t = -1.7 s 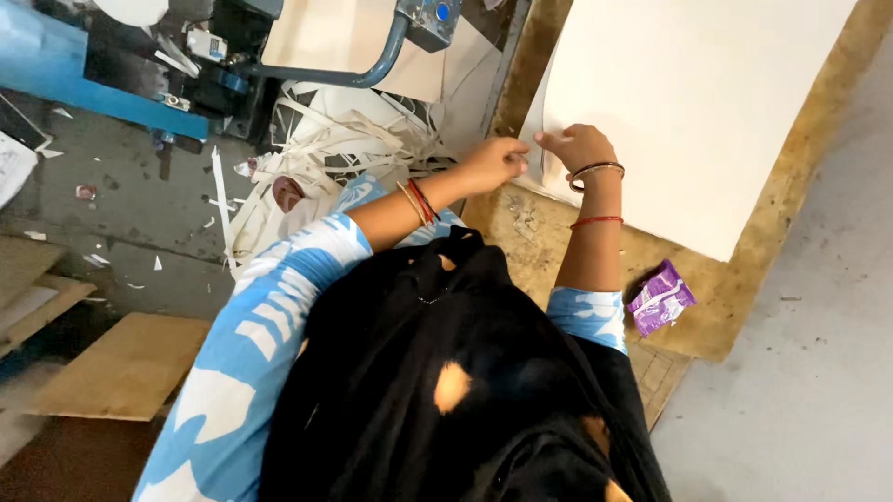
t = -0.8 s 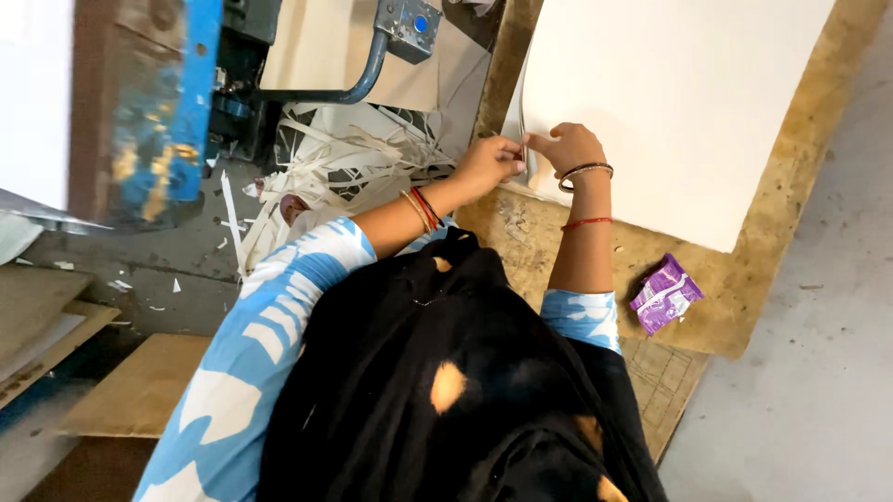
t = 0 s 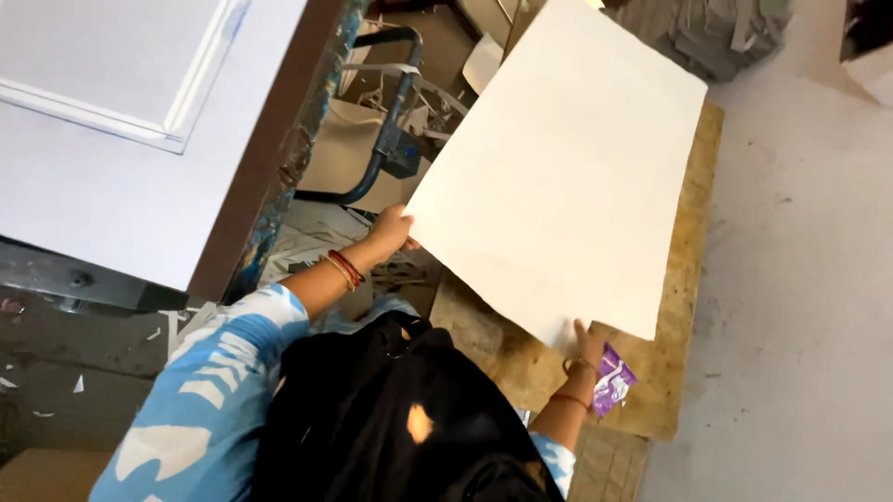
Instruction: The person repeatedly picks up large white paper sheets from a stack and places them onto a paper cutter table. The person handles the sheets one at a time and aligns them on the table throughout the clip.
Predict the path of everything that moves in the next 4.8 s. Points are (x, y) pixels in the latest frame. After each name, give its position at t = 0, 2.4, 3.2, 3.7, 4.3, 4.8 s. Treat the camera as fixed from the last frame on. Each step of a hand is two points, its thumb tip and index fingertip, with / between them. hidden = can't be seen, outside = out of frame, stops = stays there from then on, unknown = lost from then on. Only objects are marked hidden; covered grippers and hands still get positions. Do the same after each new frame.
large white paper sheet: hidden (567, 140) (578, 169) (574, 160) (575, 170) (560, 163)
right hand: (578, 319)/(584, 318) (477, 198)/(500, 197) (466, 199)/(492, 201) (467, 198)/(482, 199) (462, 198)/(481, 202) (555, 247)/(559, 250)

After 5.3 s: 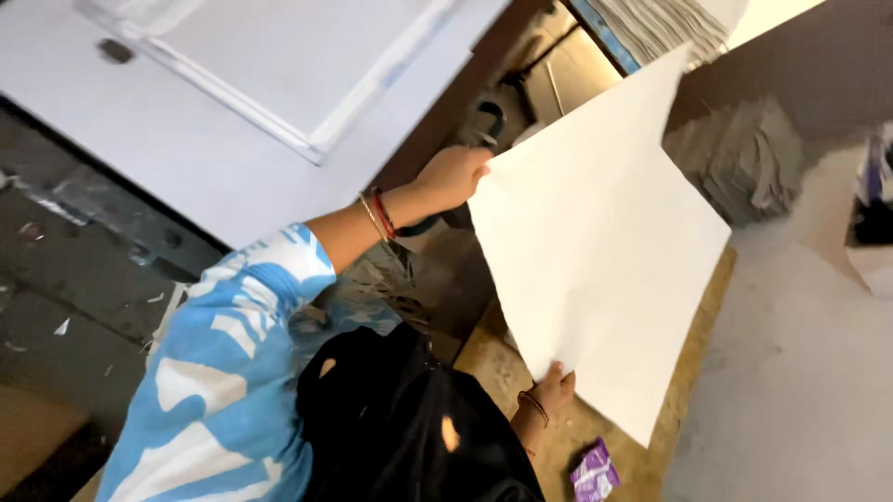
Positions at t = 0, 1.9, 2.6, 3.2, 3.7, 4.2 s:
large white paper sheet: (575, 216) hidden hidden (266, 38) hidden hidden
large white paper sheet: (663, 286) (627, 277) (629, 300) (617, 274) (578, 254) outside
left hand: (486, 171)/(483, 169) (285, 58)/(280, 25) (503, 305)/(505, 297) (487, 298)/(496, 291) (484, 209)/(477, 213) outside
right hand: (559, 362)/(564, 354) (524, 279)/(544, 299) (542, 278)/(542, 298) (584, 333)/(585, 334) (555, 385)/(560, 381) (494, 187)/(491, 196)

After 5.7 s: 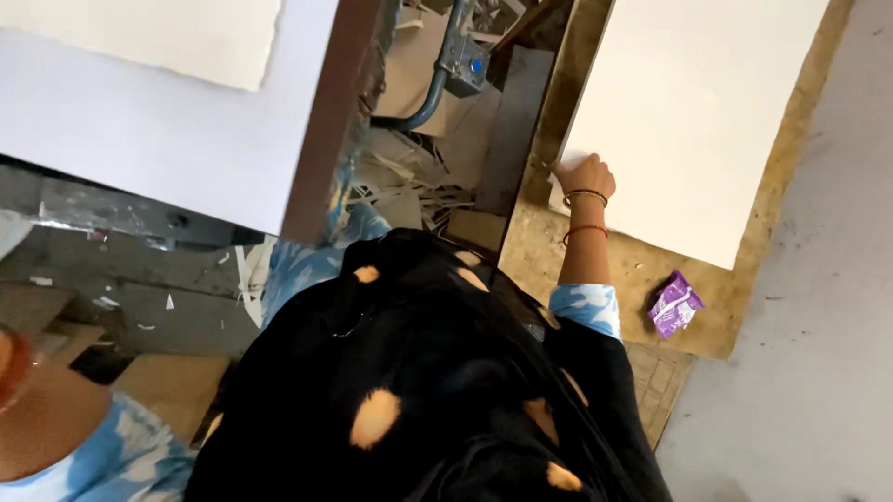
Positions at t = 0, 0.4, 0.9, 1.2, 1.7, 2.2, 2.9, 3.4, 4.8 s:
large white paper sheet: (691, 119) (703, 120) (705, 120) (702, 127) (688, 93) (691, 130) outside outside outside
large white paper sheet: hidden hidden hidden hidden hidden hidden (611, 156) (611, 156) (653, 124)
right hand: (552, 163)/(587, 169) (583, 149)/(590, 156) (554, 152)/(577, 157) (571, 155)/(578, 162) (583, 190)/(604, 174) (629, 244)/(660, 237) (561, 171)/(567, 150) (323, 137)/(338, 113) (537, 165)/(556, 175)

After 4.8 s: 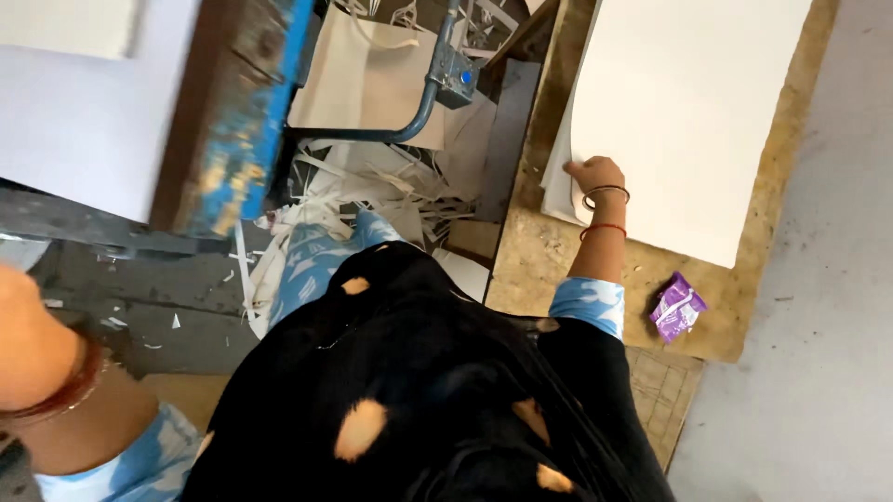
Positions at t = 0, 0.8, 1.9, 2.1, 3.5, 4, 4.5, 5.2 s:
large white paper sheet: (684, 119) (680, 158) (633, 145) (633, 150) outside outside stops
large white paper sheet: hidden hidden hidden hidden (535, 124) (640, 88) (647, 121) (664, 130)
right hand: (566, 167)/(586, 177) (547, 181)/(573, 188) (661, 299)/(683, 305) (643, 295)/(644, 293) (345, 139)/(350, 126) (524, 177)/(558, 178) (527, 156)/(547, 169) (536, 153)/(561, 173)

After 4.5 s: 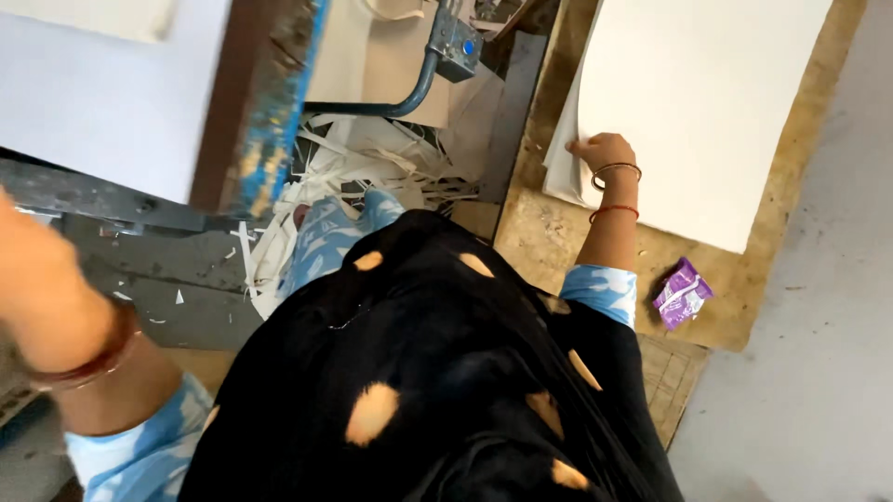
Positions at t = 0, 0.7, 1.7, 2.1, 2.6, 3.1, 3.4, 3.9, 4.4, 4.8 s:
large white paper sheet: (695, 112) (721, 119) (649, 136) outside (34, 5) outside outside outside stops
large white paper sheet: hidden hidden hidden (584, 137) (584, 137) (584, 137) (584, 137) (643, 80) (636, 94) (648, 115)
left hand: (127, 105)/(26, 56) (565, 189)/(566, 178) (512, 91)/(509, 93) outside outside outside outside outside unknown
right hand: (568, 147)/(586, 159) (579, 145)/(602, 163) (655, 239)/(664, 234) (532, 138)/(525, 122) (324, 152)/(339, 122) (348, 178)/(352, 153) (436, 159)/(440, 145) (533, 158)/(548, 167) (524, 142)/(537, 152) (515, 149)/(531, 156)

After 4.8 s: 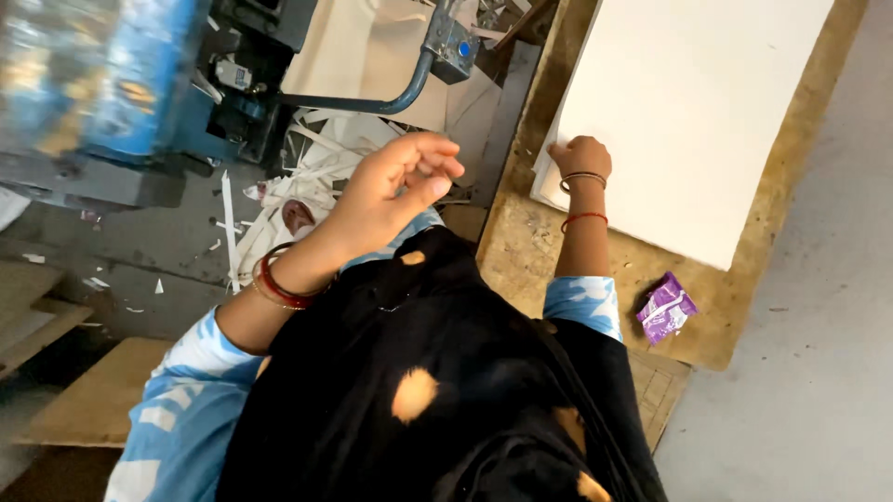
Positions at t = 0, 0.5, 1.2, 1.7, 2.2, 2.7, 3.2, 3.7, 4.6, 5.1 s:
large white paper sheet: (691, 123) (670, 139) (686, 99) (606, 93) outside outside outside outside hidden hidden
large white paper sheet: hidden hidden hidden hidden (549, 130) (549, 130) (549, 130) (645, 127) (635, 140) (616, 122)
left hand: (440, 183)/(452, 147) (508, 183)/(513, 172) (542, 199)/(547, 192) (470, 104)/(464, 108) outside outside outside outside (486, 191)/(493, 179) (509, 189)/(509, 168)
right hand: (548, 147)/(562, 157) (549, 160)/(555, 163) (621, 232)/(628, 229) (611, 255)/(609, 255) (471, 114)/(472, 110) (317, 132)/(326, 110) (491, 203)/(487, 196) (518, 178)/(548, 186) (523, 150)/(540, 164) (511, 145)/(517, 152)

